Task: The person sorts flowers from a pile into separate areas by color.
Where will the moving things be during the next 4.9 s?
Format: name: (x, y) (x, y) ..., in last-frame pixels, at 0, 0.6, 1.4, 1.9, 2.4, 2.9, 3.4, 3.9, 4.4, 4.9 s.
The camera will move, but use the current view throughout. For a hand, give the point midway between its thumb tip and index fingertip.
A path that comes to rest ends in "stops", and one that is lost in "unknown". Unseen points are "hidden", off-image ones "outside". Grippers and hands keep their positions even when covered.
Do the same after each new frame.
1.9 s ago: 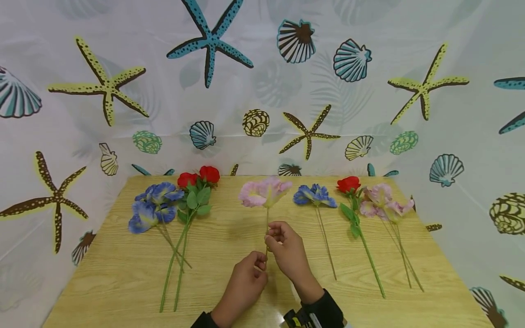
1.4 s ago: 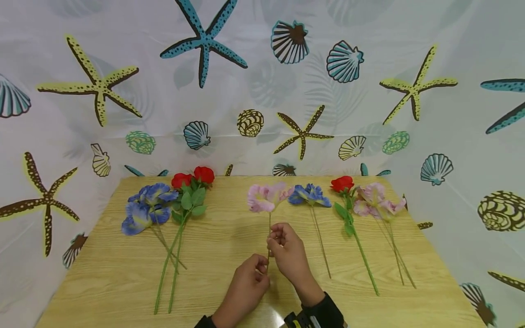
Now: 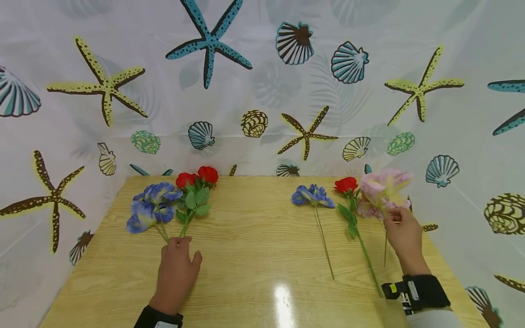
pink artificial flower: (386, 197) (421, 188) (404, 201) stops
red artificial rose: (192, 210) (192, 210) (194, 210) (202, 204) (221, 202) (228, 196) (248, 198) (263, 201) (270, 201) (275, 203)
left hand: (200, 242) (175, 258) (185, 253) (196, 251) (215, 254) (236, 260) (254, 268) (264, 273) (269, 275) (275, 271)
right hand: (383, 212) (412, 210) (401, 221) (401, 219) (384, 209) (321, 209) (263, 222) (263, 229) (270, 230) (277, 230)

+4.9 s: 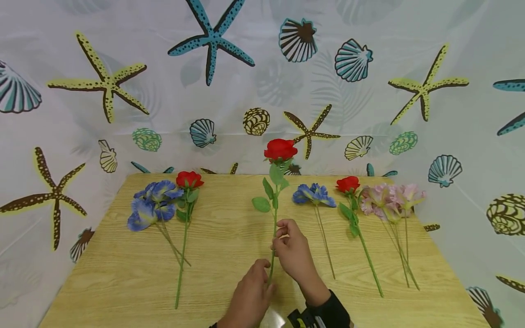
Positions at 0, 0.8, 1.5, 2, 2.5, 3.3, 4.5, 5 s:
red artificial rose: (276, 201) (352, 207) (352, 216) (346, 218) stops
red artificial rose: (187, 217) (187, 217) (187, 217) (188, 217) (189, 218) (207, 204) (260, 210) (271, 210)
left hand: (274, 269) (220, 253) (206, 252) (197, 253) (191, 257) (211, 249) (260, 271) (268, 268)
right hand: (277, 228) (352, 216) (355, 227) (349, 229) (350, 225) (334, 228) (260, 234) (271, 233)

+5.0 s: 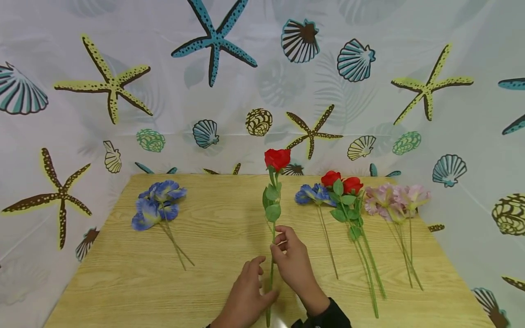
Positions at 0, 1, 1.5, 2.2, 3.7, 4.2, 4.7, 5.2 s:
red artificial rose: (274, 210) (365, 209) (365, 216) (361, 217) stops
blue artificial flower: (164, 196) (164, 196) (165, 196) (189, 195) (232, 184) (250, 180) (289, 197) (297, 204)
left hand: (271, 268) (210, 246) (189, 244) (179, 243) (223, 242) (246, 246) (272, 268) (277, 279)
right hand: (274, 232) (363, 217) (365, 221) (362, 225) (337, 222) (312, 224) (284, 233) (281, 237)

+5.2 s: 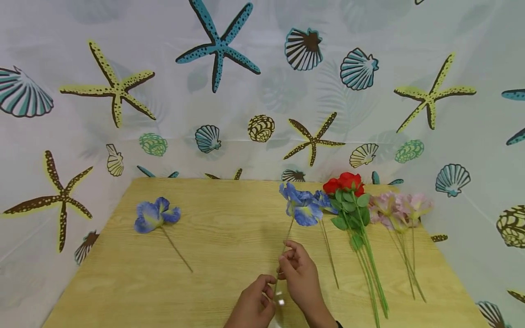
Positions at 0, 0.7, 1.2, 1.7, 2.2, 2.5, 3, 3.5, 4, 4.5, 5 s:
blue artificial flower: (298, 210) (300, 211) (330, 204) (329, 194) (325, 200) stops
blue artificial flower: (157, 220) (157, 220) (157, 220) (157, 220) (157, 220) (159, 220) (175, 216) (191, 217) (195, 217) (222, 210) (246, 211)
left hand: (277, 287) (278, 285) (245, 262) (214, 249) (192, 243) (188, 247) (187, 247) (183, 251) (193, 257) (219, 253) (245, 258)
right hand: (281, 244) (290, 243) (321, 228) (329, 220) (327, 224) (326, 223) (327, 227) (325, 232) (321, 236) (306, 240) (280, 240)

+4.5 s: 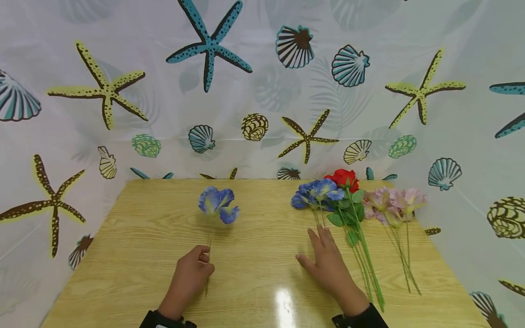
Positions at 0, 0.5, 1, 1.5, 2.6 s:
blue artificial flower: (217, 210) (241, 210) (269, 212) (278, 218) (327, 187)
left hand: (215, 253) (241, 257) (264, 267) (270, 265) (228, 254)
right hand: (302, 238) (275, 238) (266, 238) (274, 239) (329, 202)

